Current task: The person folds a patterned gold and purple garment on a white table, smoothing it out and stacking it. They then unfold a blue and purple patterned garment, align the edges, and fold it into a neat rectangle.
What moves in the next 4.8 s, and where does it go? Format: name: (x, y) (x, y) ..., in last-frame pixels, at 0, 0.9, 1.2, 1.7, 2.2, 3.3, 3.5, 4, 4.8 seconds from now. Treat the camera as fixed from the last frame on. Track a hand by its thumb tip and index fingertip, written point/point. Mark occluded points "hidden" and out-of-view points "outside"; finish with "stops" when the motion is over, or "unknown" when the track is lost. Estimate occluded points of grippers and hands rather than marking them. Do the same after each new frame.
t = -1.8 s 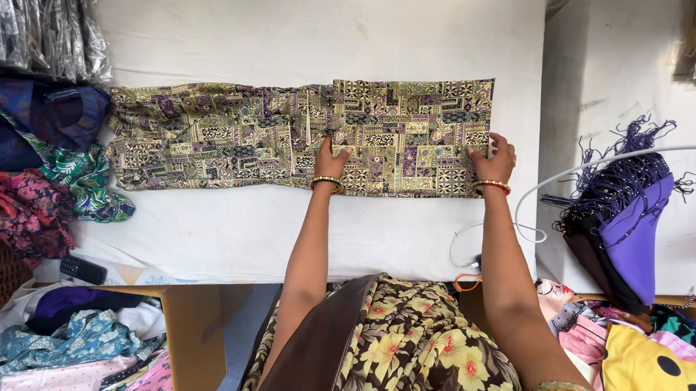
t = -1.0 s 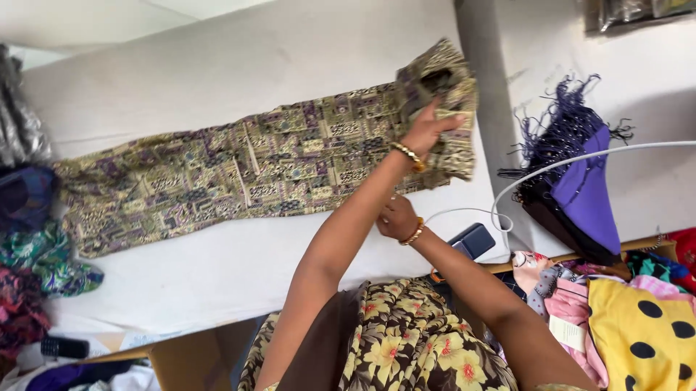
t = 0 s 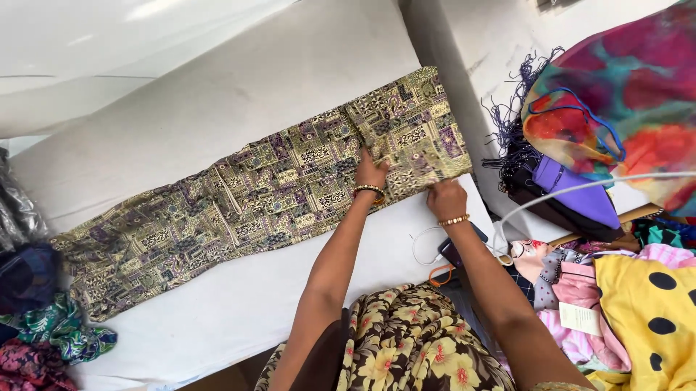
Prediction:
gold and purple patterned garment: (277, 190) (226, 220) (222, 226) (219, 224) (222, 225) (193, 242) (200, 239) (199, 237) (219, 244)
left hand: (390, 162)/(364, 144) (258, 205)/(268, 198) (280, 212)/(258, 195) (245, 222)/(225, 208) (252, 229)/(234, 212) (156, 305)/(178, 278) (146, 309)/(158, 299) (160, 293)/(160, 304) (220, 331)/(229, 305)
right hand: (433, 190)/(436, 188) (281, 273)/(269, 237) (314, 244)/(306, 223) (335, 199)/(344, 166) (330, 193)/(339, 182) (154, 298)/(135, 262) (149, 280)/(141, 264) (148, 229)/(134, 199) (305, 252)/(283, 252)

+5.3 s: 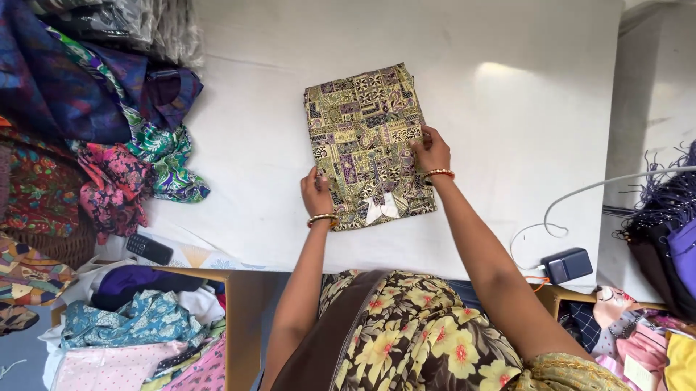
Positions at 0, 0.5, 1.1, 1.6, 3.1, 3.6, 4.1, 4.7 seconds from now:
left hand: (325, 176)/(315, 167) (333, 178)/(331, 175) (314, 123)/(314, 107) (329, 127)/(331, 128) (338, 178)/(331, 176) (337, 171)/(315, 160) (340, 175)/(320, 161) (320, 164)/(325, 158)
right hand: (408, 142)/(422, 128) (412, 151)/(415, 145) (422, 91)/(423, 81) (436, 111)/(435, 101) (404, 169)/(415, 153) (401, 160)/(413, 143) (406, 156)/(416, 144) (417, 136)/(412, 145)

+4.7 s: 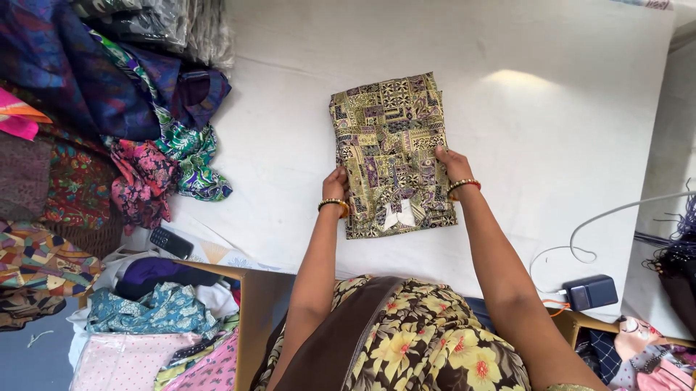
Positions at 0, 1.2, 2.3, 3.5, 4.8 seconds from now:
gold and purple patterned garment: (391, 154) (394, 153) (398, 160) (403, 163) (403, 159)
left hand: (340, 168)/(344, 163) (329, 111)/(329, 103) (320, 98)/(323, 103) (356, 81)/(355, 91) (351, 84)/(352, 96)
right hand: (437, 145)/(431, 154) (447, 113)/(452, 110) (453, 65)/(454, 77) (449, 74)/(446, 83) (451, 71)/(453, 83)

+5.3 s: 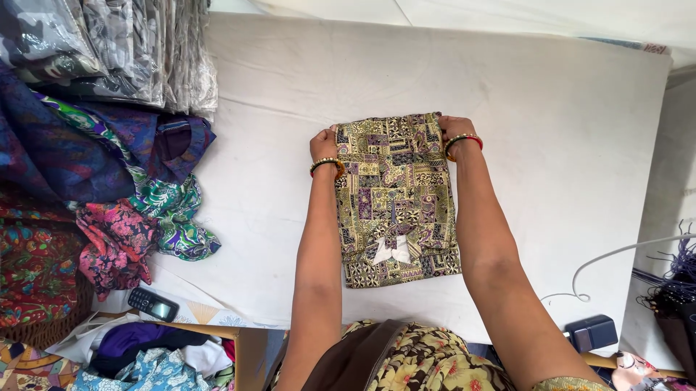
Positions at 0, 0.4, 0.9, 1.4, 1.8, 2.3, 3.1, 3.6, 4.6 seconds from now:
gold and purple patterned garment: (396, 199) (391, 197) (376, 196) (371, 203) (368, 201) (368, 198) (374, 193) stops
left hand: (334, 126)/(341, 136) (322, 133)/(323, 130) (332, 229)/(323, 218) (333, 247)/(322, 237) (332, 254)/(319, 245) (336, 230)/(328, 216) (361, 170)/(351, 144) (362, 253)/(357, 224) (339, 223)/(327, 217)
right hand: (438, 118)/(436, 121) (447, 124)/(451, 123) (422, 220)/(432, 225) (415, 234)/(431, 217) (420, 236)/(430, 235) (418, 223)/(424, 204) (395, 173)/(403, 148) (405, 242)/(402, 217) (413, 221)/(417, 206)

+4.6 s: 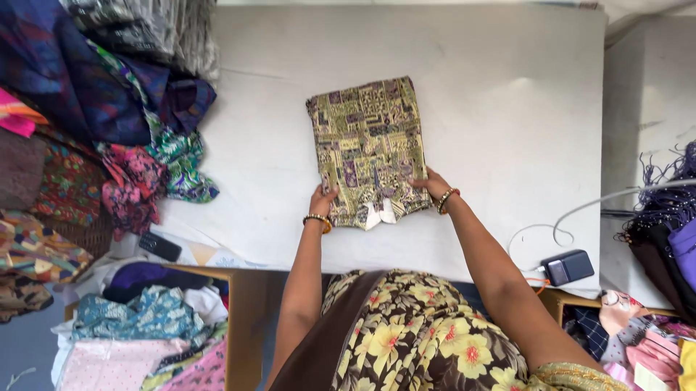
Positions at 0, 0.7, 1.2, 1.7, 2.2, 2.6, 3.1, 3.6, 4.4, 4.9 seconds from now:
gold and purple patterned garment: (368, 152) (583, 130) (618, 43) (631, 32) (611, 75) stops
blue and purple patterned garment: (82, 85) (82, 85) (82, 85) (82, 85) (82, 85) (82, 85) (82, 85) outside (358, 175) (354, 167)
left hand: (338, 186)/(327, 183) (502, 99)/(502, 101) (541, 88)/(523, 75) (538, 101)/(527, 82) (467, 185)/(469, 173) (389, 212)/(387, 213) (88, 108)/(81, 103) outside (365, 189)/(366, 171) (399, 210)/(408, 191)
right hand: (409, 180)/(414, 168) (623, 142)/(619, 129) (637, 108)/(652, 94) (639, 110)/(657, 97) (517, 184)/(516, 160) (478, 210)/(488, 181) (437, 209)/(456, 172) (439, 211)/(457, 169) (450, 198)/(460, 175) (476, 163)/(475, 157)

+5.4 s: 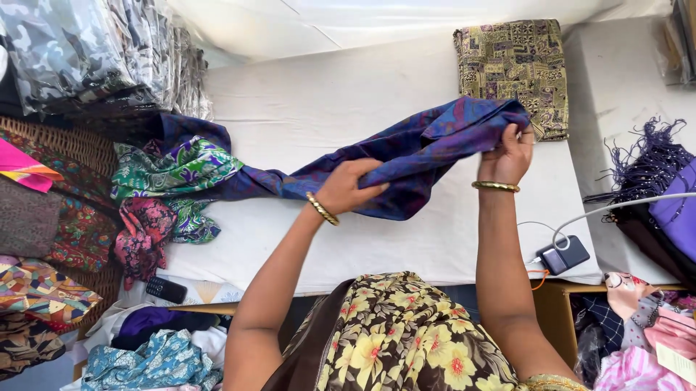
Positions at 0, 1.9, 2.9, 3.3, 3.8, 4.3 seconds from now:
blue and purple patterned garment: (375, 163) (448, 123) (423, 148) (413, 149) (378, 134) (308, 110)
green and white paisley garment: (174, 176) (174, 176) (143, 250) (197, 225) stops
left hand: (388, 190)/(386, 175) (322, 211)/(321, 202) (161, 213)/(133, 216) (305, 214)/(299, 182) (172, 123)/(186, 114) (79, 107)/(68, 90)
right hand: (516, 126)/(518, 115) (681, 108)/(689, 101) (410, 199)/(407, 173) (418, 202)/(413, 192) (512, 138)/(508, 130) (505, 134)/(511, 102)

